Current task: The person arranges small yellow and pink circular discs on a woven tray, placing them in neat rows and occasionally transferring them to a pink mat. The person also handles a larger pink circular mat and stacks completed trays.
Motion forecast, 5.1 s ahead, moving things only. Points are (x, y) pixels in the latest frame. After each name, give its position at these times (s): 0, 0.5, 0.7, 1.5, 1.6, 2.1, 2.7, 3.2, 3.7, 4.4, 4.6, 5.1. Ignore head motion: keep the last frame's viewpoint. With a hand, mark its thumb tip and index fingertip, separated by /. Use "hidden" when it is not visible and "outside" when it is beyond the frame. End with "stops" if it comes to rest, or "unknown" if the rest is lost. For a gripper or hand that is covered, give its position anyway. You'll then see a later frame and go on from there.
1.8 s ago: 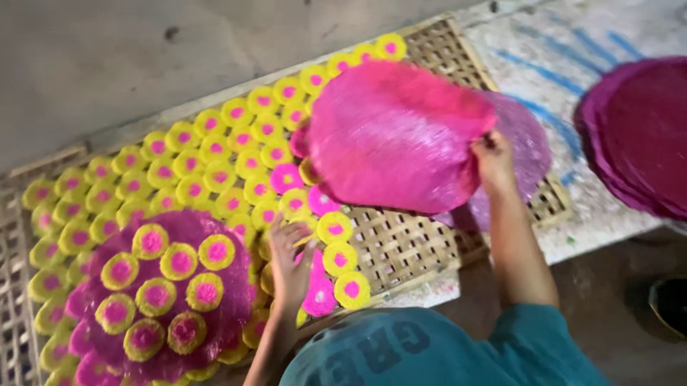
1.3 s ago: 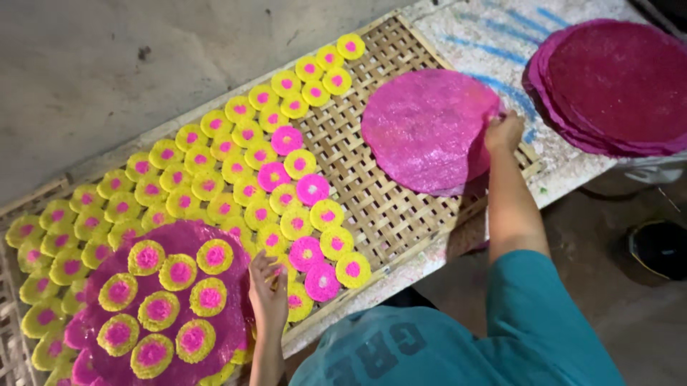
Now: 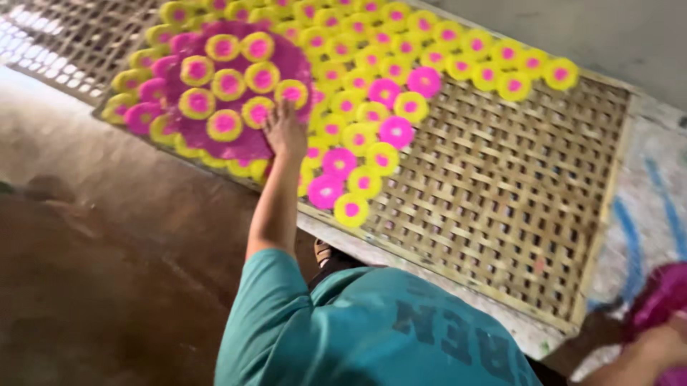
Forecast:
magenta round mat: (238, 91) (215, 109) (311, 154) (355, 186) stops
yellow disc with pink center: (258, 46) (246, 67) (343, 117) (427, 151) (468, 132) (502, 93) (518, 83) stops
yellow disc with pink center: (222, 47) (215, 71) (311, 112) (375, 143) (375, 142) (392, 113) (575, 74) (566, 71) stops
yellow disc with pink center: (262, 77) (243, 92) (337, 151) (379, 194) (379, 194) (379, 194) (379, 194) (379, 194) (384, 185) (394, 193) (443, 150) (532, 94)
yellow disc with pink center: (291, 94) (268, 96) (361, 166) (395, 234) stops
yellow disc with pink center: (196, 71) (186, 90) (277, 125) (326, 142) (326, 142) (326, 142) (338, 134) (370, 128) (583, 85) (599, 81) stops
yellow disc with pink center: (228, 85) (216, 105) (305, 150) (348, 173) (348, 173) (348, 173) (348, 173) (348, 173) (348, 173) (348, 173) (348, 173) (359, 166)
yellow disc with pink center: (258, 112) (237, 126) (262, 146) (354, 221) stops
yellow disc with pink center: (196, 104) (187, 124) (271, 162) (305, 170) stops
yellow disc with pink center: (224, 124) (212, 146) (289, 192) (324, 202) stops
left hand: (302, 123)/(290, 98) (258, 115)/(266, 112) (332, 180)/(341, 175) (372, 144)/(366, 129) (371, 140)/(366, 127) (388, 113)/(383, 101) (343, 130)/(341, 109) (374, 129)/(377, 120) (393, 174)/(398, 154) (399, 186)/(392, 181) (442, 160)/(438, 152) (357, 165)/(359, 148)

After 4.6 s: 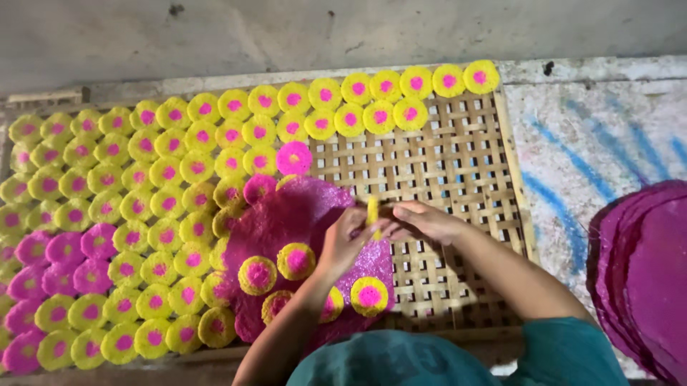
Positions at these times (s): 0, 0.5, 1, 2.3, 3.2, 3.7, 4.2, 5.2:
magenta round mat: (309, 266) (309, 266) (309, 266) (309, 266) (318, 269) (331, 244) (231, 256) (227, 275)
yellow disc with pink center: (372, 214) (431, 109) (440, 122) stops
yellow disc with pink center: (368, 296) (368, 296) (368, 296) (368, 296) (368, 296) (385, 281) (303, 261) (343, 238)
yellow disc with pink center: (295, 261) (302, 261) (319, 258) (467, 120) stops
yellow disc with pink center: (328, 305) (328, 305) (328, 305) (328, 305) (328, 305) (342, 286) (263, 286) (249, 298)
yellow disc with pink center: (257, 274) (257, 274) (257, 274) (270, 274) (498, 111) (495, 116) stops
yellow disc with pink center: (278, 308) (278, 308) (278, 308) (278, 308) (278, 308) (313, 294) (349, 180) (325, 162)
left hand: (376, 226)/(369, 217) (299, 266)/(293, 246) (318, 249)/(315, 249) (277, 276)/(273, 283) (259, 302)/(228, 287) (278, 273)/(277, 254) (168, 302)/(161, 294) (321, 272)/(308, 258)
right hand: (394, 208)/(380, 217) (443, 105)/(444, 101) (408, 140)/(406, 139) (311, 287)/(302, 282) (497, 107)/(509, 90) (358, 237)/(356, 250) (352, 182)/(357, 166) (344, 230)/(338, 224)

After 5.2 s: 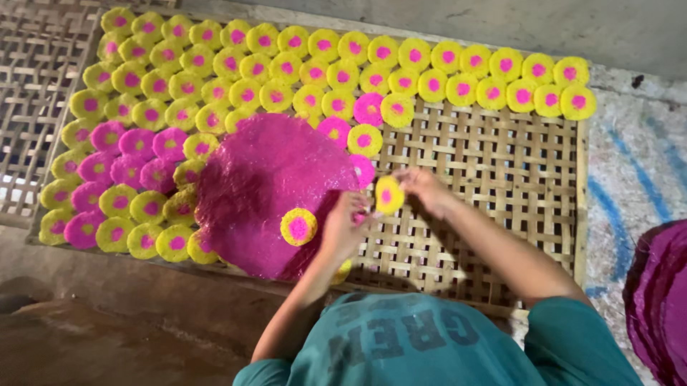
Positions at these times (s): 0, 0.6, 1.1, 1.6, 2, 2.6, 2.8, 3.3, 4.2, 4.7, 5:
magenta round mat: (279, 196) (279, 196) (279, 196) (279, 196) (279, 196) (282, 202) (330, 189) outside hidden hidden hidden
yellow disc with pink center: (389, 195) (417, 127) (423, 114) (427, 115) (427, 115) (427, 115) (427, 115) (427, 115) hidden hidden hidden
yellow disc with pink center: (298, 226) (299, 231) (298, 230) (324, 219) (442, 140) (456, 115) (462, 117) (462, 117) hidden hidden hidden
left hand: (373, 217)/(362, 202) (297, 233)/(282, 218) (294, 227)/(283, 221) (333, 217)/(322, 205) (361, 225)/(344, 191) (337, 219)/(341, 191) (383, 219)/(392, 191) (430, 287)/(435, 257) (309, 326)/(301, 303) (174, 368)/(162, 351) (118, 327)/(108, 307)
right hand: (397, 185)/(391, 179) (407, 145)/(414, 136) (441, 105)/(441, 102) (395, 162)/(390, 159) (439, 140)/(444, 135) (456, 113)/(471, 102) (416, 175)/(407, 169) outside (450, 259)/(470, 241) (201, 261)/(198, 253) (148, 208)/(146, 197)

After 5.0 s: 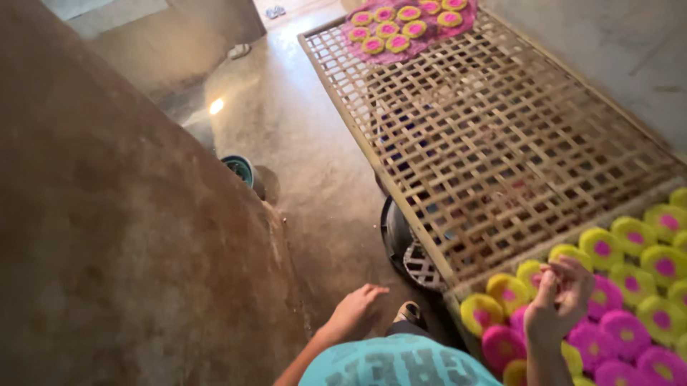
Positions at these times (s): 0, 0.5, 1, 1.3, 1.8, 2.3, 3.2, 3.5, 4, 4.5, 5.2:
mottled purple round mat: (384, 34) (384, 34) (360, 88) (349, 58) (367, 68) (342, 64) outside outside outside outside outside
magenta round mat: (442, 15) (442, 15) (442, 15) (442, 15) (363, 52) (334, 30) outside outside outside hidden hidden
yellow disc with pink center: hidden (349, 39) (332, 78) (322, 57) (341, 59) (326, 47) (666, 334) outside outside outside outside
yellow disc with pink center: hidden (371, 38) (356, 73) (346, 53) (363, 56) (341, 47) outside outside outside outside outside
yellow disc with pink center: hidden (396, 41) (382, 73) (367, 51) (386, 54) (363, 43) outside outside outside outside outside
yellow disc with pink center: hidden (402, 63) (395, 101) (381, 78) (398, 77) (376, 65) outside outside outside outside outside
yellow disc with pink center: hidden (375, 57) (364, 98) (351, 73) (369, 72) (344, 63) outside outside outside outside outside
yellow disc with pink center: hidden (386, 78) (381, 121) (365, 96) (385, 92) (360, 83) outside outside outside outside outside
yellow disc with pink center: hidden (346, 59) (334, 105) (324, 84) (343, 83) (320, 76) (595, 361) outside outside outside outside
yellow disc with pink center: hidden (360, 75) (352, 121) (338, 95) (359, 93) (333, 87) outside outside outside outside outside
left hand: (379, 313)/(387, 292) (315, 154)/(316, 148) (329, 92)/(326, 89) (320, 72)/(321, 74) (340, 73)/(342, 72) (322, 42)/(321, 43) (631, 263)/(638, 262) outside outside outside outside
right hand: (547, 270)/(553, 259) (430, 155)/(427, 152) (414, 115)/(423, 113) (406, 98)/(409, 99) (411, 103)/(422, 97) (385, 94)/(394, 96) outside outside outside outside outside

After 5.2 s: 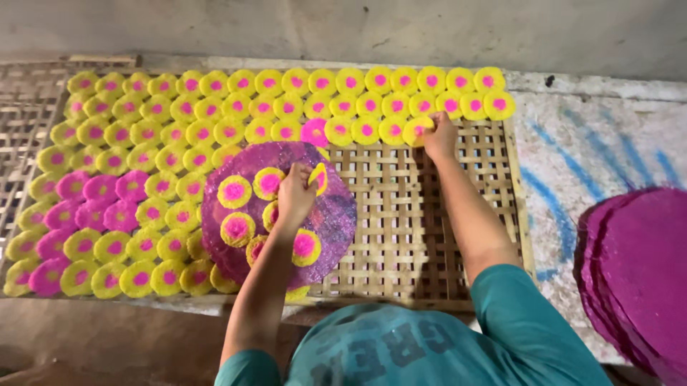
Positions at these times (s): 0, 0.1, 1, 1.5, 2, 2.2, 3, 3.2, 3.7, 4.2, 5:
mottled purple round mat: (279, 214) (279, 214) (279, 214) (279, 214) (279, 214) (279, 214) (284, 224) (289, 219) (229, 225) (204, 228) (204, 228)
yellow disc with pink center: (234, 192) (234, 192) (234, 192) (234, 192) (234, 192) (234, 192) (236, 202) (244, 196) (192, 206) (160, 210) (175, 216)
yellow disc with pink center: (269, 183) (269, 183) (274, 183) (453, 135) (473, 135) (466, 146) stops
yellow disc with pink center: (318, 179) (321, 181) (449, 132) (441, 144) stops
yellow disc with pink center: (274, 217) (274, 217) (274, 217) (281, 216) (286, 215) (367, 196) (500, 138) (488, 151) stops
yellow disc with pink center: (304, 248) (304, 248) (304, 248) (304, 248) (304, 248) (304, 248) (308, 259) (314, 254) (262, 264) (232, 255) (330, 176)
yellow disc with pink center: (237, 228) (237, 228) (237, 228) (237, 228) (237, 228) (237, 228) (240, 240) (247, 235) (194, 252) (161, 248) (161, 248)
yellow disc with pink center: (259, 252) (259, 252) (259, 252) (259, 252) (259, 252) (259, 252) (268, 266) (275, 260) (230, 274) (195, 266) (195, 266)
left hand: (318, 182)/(309, 172) (321, 181)/(312, 171) (268, 184)/(258, 176) (297, 206)/(292, 179) (290, 213)/(283, 209) (358, 209)/(354, 202) (216, 216)/(207, 217) (231, 204)/(218, 197) (163, 209)/(166, 203) (244, 251)/(238, 236) (176, 216)/(157, 216)
right hand: (425, 125)/(430, 120) (425, 131)/(432, 122) (456, 132)/(468, 112) (449, 136)/(455, 124) (441, 146)/(449, 137) (377, 183)/(359, 189) (493, 135)/(511, 123) (440, 162)/(452, 147) (349, 214)/(349, 203) (277, 253)/(274, 249) (337, 176)/(345, 160)

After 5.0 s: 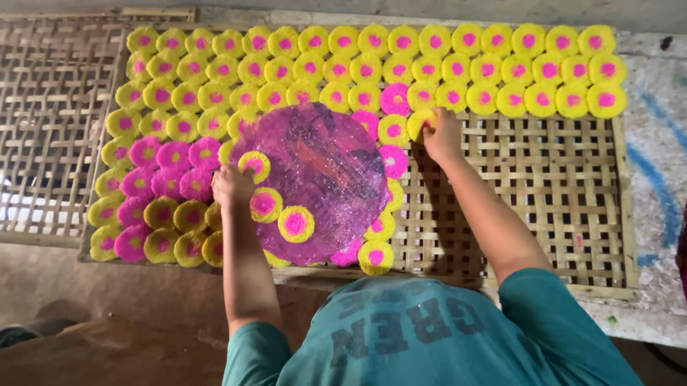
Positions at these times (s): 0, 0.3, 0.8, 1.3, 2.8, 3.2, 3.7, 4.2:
mottled purple round mat: (309, 182) (309, 182) (309, 182) (309, 182) (309, 182) (323, 182) outside outside
yellow disc with pink center: (253, 167) (257, 154) (376, 165) (426, 156) stops
yellow disc with pink center: (265, 204) (265, 204) (265, 204) (265, 204) (407, 223) stops
yellow disc with pink center: (295, 223) (295, 223) (295, 223) (305, 226) (422, 187) stops
left hand: (251, 167)/(230, 168) (253, 156)/(232, 154) (355, 193)/(341, 171) (300, 220)/(296, 206) (352, 254)/(332, 208) (367, 241)/(377, 219) (361, 200)/(357, 174) (356, 197)/(346, 184)
right hand: (426, 125)/(437, 107) (397, 146)/(401, 128) (384, 161)/(382, 155) (428, 158)/(440, 140) (412, 222)/(416, 205) (410, 212)/(406, 198) outside outside/(668, 198)

